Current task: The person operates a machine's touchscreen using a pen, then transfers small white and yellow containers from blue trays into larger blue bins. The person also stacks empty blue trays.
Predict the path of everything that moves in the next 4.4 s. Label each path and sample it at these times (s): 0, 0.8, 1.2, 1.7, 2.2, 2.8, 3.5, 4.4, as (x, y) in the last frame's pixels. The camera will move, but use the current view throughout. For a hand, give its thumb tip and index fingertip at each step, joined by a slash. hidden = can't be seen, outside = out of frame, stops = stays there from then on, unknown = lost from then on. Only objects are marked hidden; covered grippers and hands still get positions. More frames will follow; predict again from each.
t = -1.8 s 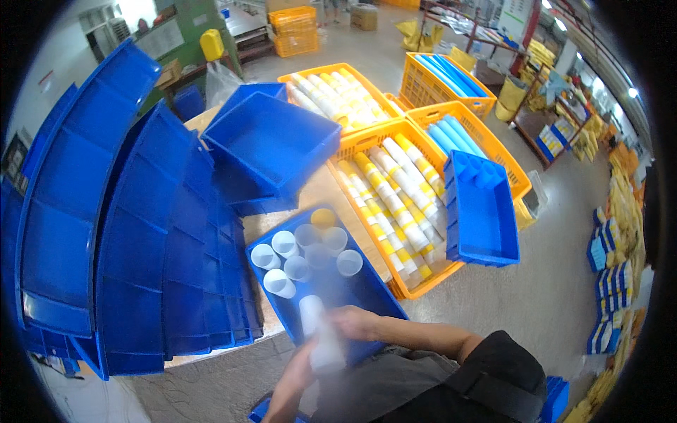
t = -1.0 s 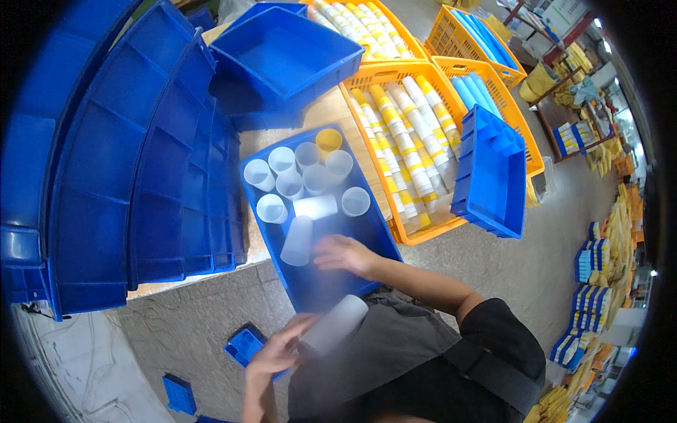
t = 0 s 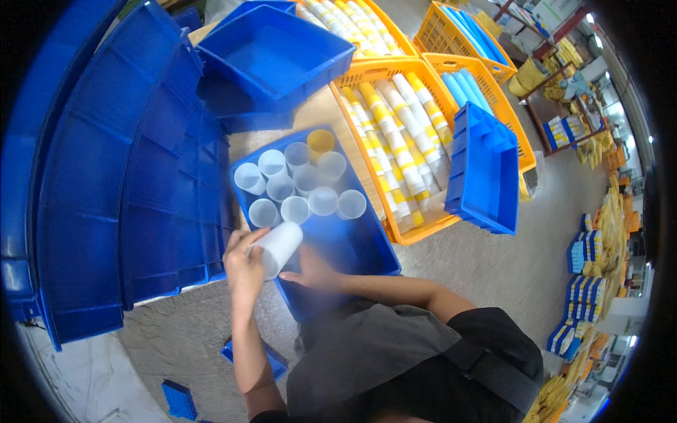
short stack of white cups: (275, 250) (272, 230) stops
long stack of white and yellow cups: (394, 137) (399, 134) (396, 130) (336, 231) (300, 312) (307, 381) (316, 383) (315, 373)
yellow plastic cup: hidden hidden hidden hidden hidden (322, 241) (313, 229) (333, 230)
left hand: (257, 248)/(265, 229) (338, 265)/(338, 257) (310, 264)/(303, 264) (285, 118)/(280, 119) (365, 262)/(378, 262) (273, 310)/(308, 303) (286, 316)/(308, 309) (282, 287)/(315, 282)
right hand: (285, 277)/(297, 240) (397, 184)/(409, 176) (391, 180)/(404, 176) (389, 320)/(379, 293) (334, 225)/(320, 236) (317, 254)/(296, 270) (308, 257)/(304, 246) (338, 260)/(341, 249)

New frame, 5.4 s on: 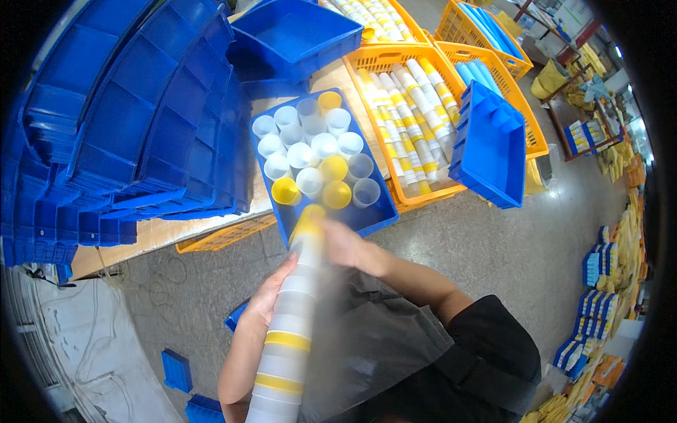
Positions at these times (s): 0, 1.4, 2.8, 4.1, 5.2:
blue plastic tray: (323, 169) (323, 169) (323, 169) (342, 317) (315, 344)
long stack of white and yellow cups: (290, 323) (303, 311) (272, 290) (342, 256) (319, 309)
yellow plastic cup: (286, 191) (286, 191) (286, 191) (320, 320) hidden
left hand: (284, 252)/(312, 261) (310, 248)/(334, 256) (255, 268)/(274, 263) (345, 348)/(348, 349) (294, 309)/(314, 294)
right hand: (314, 216)/(301, 229) (358, 237)/(351, 209) (311, 187)/(317, 154) (366, 263)/(336, 243) (326, 233)/(319, 220)

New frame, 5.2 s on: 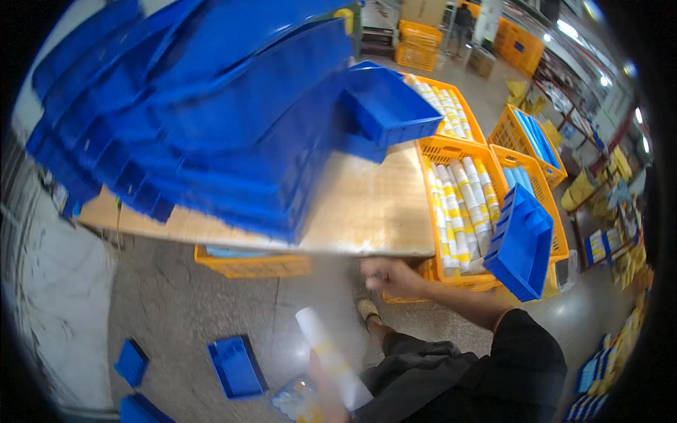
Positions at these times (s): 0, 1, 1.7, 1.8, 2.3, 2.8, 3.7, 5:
blue plastic tray: (389, 104) (394, 226) (384, 227) stops
long stack of white and yellow cups: (332, 360) (362, 245) (396, 238) (390, 243) (370, 225) (353, 235) (370, 226) (364, 262)
left hand: (307, 352)/(332, 344) (350, 220)/(368, 225) (394, 198)/(399, 209) (386, 205)/(399, 215) (353, 199)/(377, 208) (347, 215)/(362, 229) (366, 212)/(378, 220) (345, 272)/(337, 279)
right hand: (370, 286)/(366, 273) (385, 314)/(377, 308) (394, 180)/(381, 187) (404, 181)/(385, 190) (377, 180)/(356, 196) (355, 189)/(343, 207) (380, 205)/(365, 218) (385, 212)/(370, 222)

